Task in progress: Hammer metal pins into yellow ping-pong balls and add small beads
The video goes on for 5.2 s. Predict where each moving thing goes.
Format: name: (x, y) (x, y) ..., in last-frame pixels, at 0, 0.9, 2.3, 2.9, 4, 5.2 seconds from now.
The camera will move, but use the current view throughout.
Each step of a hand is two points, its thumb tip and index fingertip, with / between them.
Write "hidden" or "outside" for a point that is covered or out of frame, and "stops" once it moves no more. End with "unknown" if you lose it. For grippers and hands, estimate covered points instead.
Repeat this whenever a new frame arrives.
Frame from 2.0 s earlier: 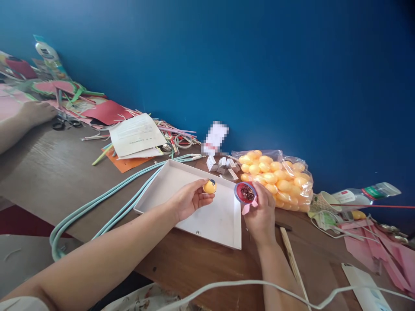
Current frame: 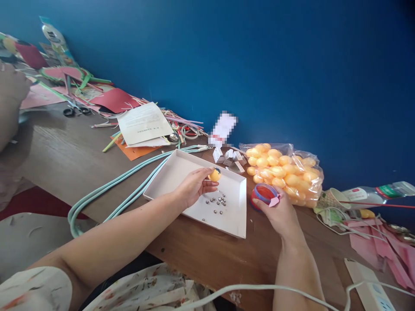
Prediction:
yellow ping-pong ball with metal pins: (215, 175) (208, 168) (225, 182) (228, 185) stops
left hand: (214, 168)/(215, 174) (206, 159)/(206, 165) (226, 179)/(230, 175) (230, 185)/(231, 181) (232, 185)/(234, 182) (232, 185)/(234, 184)
right hand: (255, 197)/(266, 186) (204, 192)/(202, 189) (235, 194)/(235, 193) stops

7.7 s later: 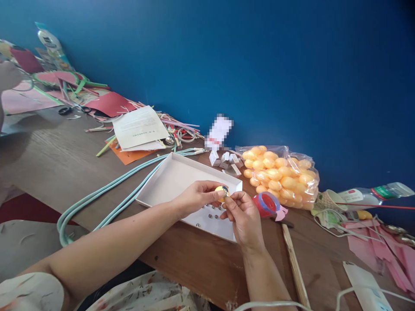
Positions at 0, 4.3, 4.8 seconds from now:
left hand: (226, 193)/(229, 193) (221, 181)/(221, 182) (221, 183)/(221, 185)

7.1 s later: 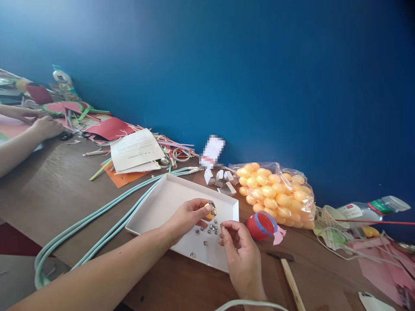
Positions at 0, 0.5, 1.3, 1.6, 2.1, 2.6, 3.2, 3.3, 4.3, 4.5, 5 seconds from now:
yellow ping-pong ball with metal pins: (209, 211) (213, 216) (217, 218) stops
left hand: (214, 205)/(214, 205) (216, 210)/(218, 213) (218, 213)/(221, 215) stops

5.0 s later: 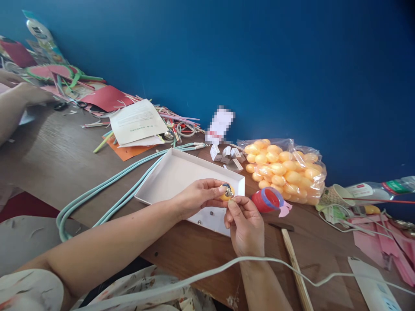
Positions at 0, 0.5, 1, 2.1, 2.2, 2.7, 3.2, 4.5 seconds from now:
left hand: (228, 188)/(231, 188) (229, 188)/(231, 188) (229, 191)/(231, 188) (230, 191)/(232, 192) (230, 192)/(232, 192) (224, 187)/(231, 193) (224, 182)/(233, 195) (233, 196)/(231, 198)
right hand: (232, 202)/(233, 203) (232, 201)/(234, 203) (232, 200)/(236, 199) (232, 197)/(237, 200) (231, 198)/(236, 199) (244, 196)/(240, 200) (237, 196)/(232, 192) (242, 198)/(238, 193)

